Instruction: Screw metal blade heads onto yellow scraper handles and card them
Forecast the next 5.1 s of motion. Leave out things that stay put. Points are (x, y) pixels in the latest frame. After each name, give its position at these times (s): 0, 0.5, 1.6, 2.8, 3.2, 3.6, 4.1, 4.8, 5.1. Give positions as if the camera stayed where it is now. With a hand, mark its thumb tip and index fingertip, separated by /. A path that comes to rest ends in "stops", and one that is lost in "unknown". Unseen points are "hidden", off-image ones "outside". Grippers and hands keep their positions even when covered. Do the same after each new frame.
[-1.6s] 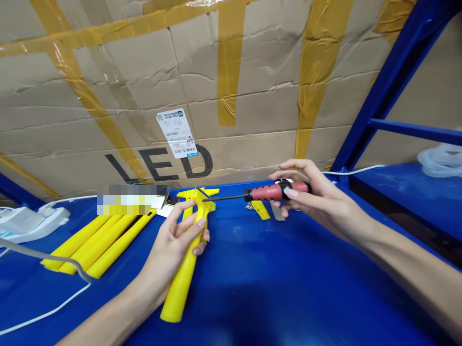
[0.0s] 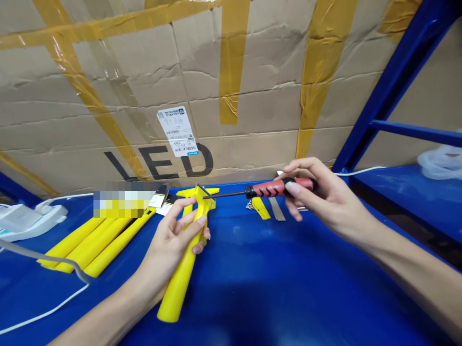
yellow scraper with fitted blade: (188, 248) (189, 254) (184, 247) (188, 252) (182, 249) (183, 247) (185, 237) (194, 218) (190, 218)
red and black screwdriver: (265, 189) (266, 196) (264, 193) (273, 201) (269, 203) (271, 207) (276, 199) (244, 217) (234, 219)
left hand: (213, 216)/(200, 203) (216, 217)/(200, 206) (211, 215)/(195, 202) (218, 220)/(203, 205) (212, 213)/(196, 198) (215, 220)/(203, 203) (210, 206)/(198, 185) (217, 194)/(207, 183) (212, 194)/(207, 181)
right hand: (287, 185)/(285, 174) (290, 177)/(285, 183) (275, 198)/(274, 186) (277, 200)/(269, 205) (269, 193)/(266, 210) (275, 218)/(258, 204) (273, 192)/(266, 199) (244, 218)/(241, 219) (228, 216)/(230, 212)

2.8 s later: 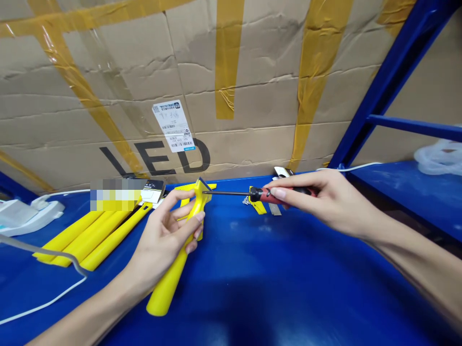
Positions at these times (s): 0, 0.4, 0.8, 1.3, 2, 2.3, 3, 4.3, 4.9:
yellow scraper with fitted blade: (181, 245) (176, 242) (177, 240) (179, 230) (188, 212) (183, 212) (231, 211) (221, 164) (241, 181)
red and black screwdriver: (268, 195) (263, 197) (265, 200) (270, 193) (240, 212) (230, 214) (238, 224) stops
black and white packaging card: hidden (279, 175) (279, 175) (279, 175) (279, 175) (279, 175) (296, 179) (257, 177) (249, 193)
left hand: (212, 214)/(197, 199) (205, 207)/(190, 192) (209, 213)/(198, 197) (204, 199)/(193, 179) (212, 189)/(203, 178) (208, 188)/(203, 176) (258, 185)/(247, 175) (214, 156)/(212, 154) (228, 161)/(223, 148)
right hand: (271, 193)/(263, 199) (263, 186)/(261, 204) (269, 212)/(252, 198) (267, 185)/(261, 193) (240, 212)/(236, 214) (223, 211)/(226, 208) (296, 178)/(292, 173) (265, 184)/(280, 185) (256, 193)/(247, 186)

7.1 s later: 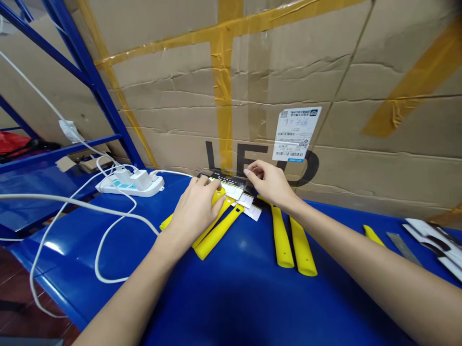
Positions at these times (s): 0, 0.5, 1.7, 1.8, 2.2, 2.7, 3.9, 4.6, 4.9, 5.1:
yellow scraper with fitted blade: (199, 205) (209, 205) stops
yellow scraper handle: (281, 235) (283, 235) (338, 251) (334, 246) (325, 240) (325, 230) (326, 226) stops
flat metal blade: (403, 249) (403, 249) (430, 250) (418, 234) (422, 227) (400, 243) (387, 237) (380, 239) stops
yellow plastic clamp plate: (373, 235) (373, 235) (373, 235) (373, 235) (373, 235) (373, 235) (373, 235) (385, 247) (400, 251) (401, 224)
left hand: (225, 196)/(221, 193) (295, 222)/(289, 222) (370, 260)/(383, 240) (367, 259)/(373, 235) (360, 256)/(356, 231) (353, 244)/(357, 231) (350, 236)/(356, 225) (351, 239)/(346, 227) (350, 243)/(348, 231) (350, 241)/(347, 227)
right hand: (245, 172)/(246, 174) (343, 212)/(340, 215) (459, 265)/(420, 238) (445, 250)/(411, 225) (424, 246)/(447, 245) (392, 235)/(402, 231) (381, 220)/(360, 207) (398, 253)/(385, 233) (407, 250)/(410, 252) (414, 237)/(401, 209)

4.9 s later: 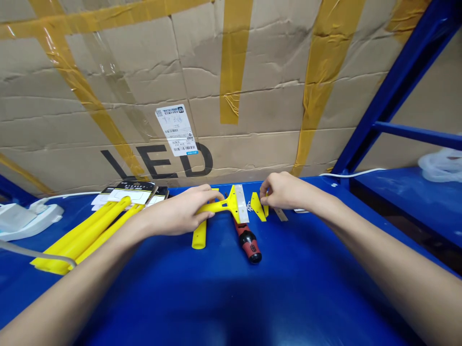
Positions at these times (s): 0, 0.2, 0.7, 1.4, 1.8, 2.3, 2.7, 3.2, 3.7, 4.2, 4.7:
yellow scraper handle: (208, 208) (207, 206) (206, 206) (206, 204) (206, 203) (204, 204) (203, 203) (204, 205) (196, 207) stops
flat metal blade: (241, 204) (241, 201) (241, 201) (245, 200) (245, 200) (242, 201) (241, 201) (240, 203) (232, 207) stops
yellow plastic clamp plate: (266, 205) (263, 186) (263, 180) (235, 199) (235, 198) (230, 199) (229, 200) (229, 203) (221, 204) stops
left hand: (215, 212)/(224, 203) (215, 211)/(223, 200) (215, 211)/(223, 200) (213, 208)/(224, 197) (219, 209)/(227, 196) (231, 209)/(216, 214) (232, 205)/(217, 214) (231, 204)/(214, 214) (224, 205)/(209, 202) (224, 206)/(208, 203) (224, 206)/(205, 203)
right hand: (264, 203)/(265, 204) (263, 193)/(257, 175) (251, 182)/(264, 184) (233, 202)/(237, 178) (234, 210)/(229, 196) (228, 205)/(225, 197) (228, 199)/(233, 199) (227, 200)/(232, 200) (260, 201)/(252, 201) (255, 203)/(250, 204) (256, 204)/(250, 207)

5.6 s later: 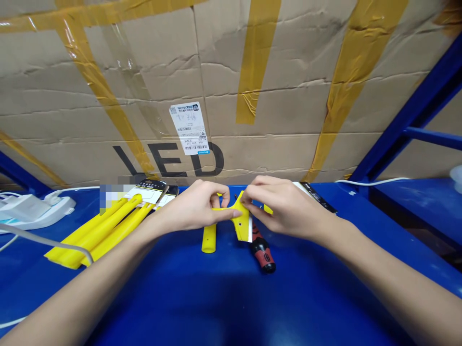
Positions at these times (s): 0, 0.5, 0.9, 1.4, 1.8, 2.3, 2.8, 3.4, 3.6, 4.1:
yellow scraper handle: (212, 211) (210, 210) (209, 211) (211, 212) (211, 207) (208, 205) (215, 207) (220, 211) (213, 214) (194, 227)
flat metal blade: (250, 220) (247, 213) (247, 215) (247, 217) (244, 208) (240, 200) (254, 205) (256, 207) (254, 200) (232, 189)
yellow plastic clamp plate: (242, 217) (239, 212) (239, 214) (239, 216) (236, 208) (234, 205) (246, 205) (249, 208) (247, 201) hidden
small silver screw: (242, 204) (239, 200) (240, 202) (239, 204) (235, 197) (232, 194) (245, 192) hidden hidden hidden
small silver screw: hidden hidden hidden (259, 206) (242, 215) (238, 213) (247, 216) hidden hidden hidden
left hand: (241, 216)/(223, 211) (237, 213)/(219, 210) (236, 214)/(218, 211) (239, 215)/(221, 213) (234, 206)/(220, 208) (232, 205)/(218, 207) (241, 205)/(232, 198) (213, 227)/(254, 223) (228, 219)/(242, 209) (214, 207)/(219, 191)
right hand: (250, 201)/(250, 208) (268, 206)/(269, 206) (272, 212)/(273, 216) (270, 211)/(270, 215) (249, 208)/(257, 214) (250, 218)/(250, 227) (244, 209)/(249, 208) (245, 214)/(252, 210) (248, 189)/(261, 207) (274, 209)/(268, 211)

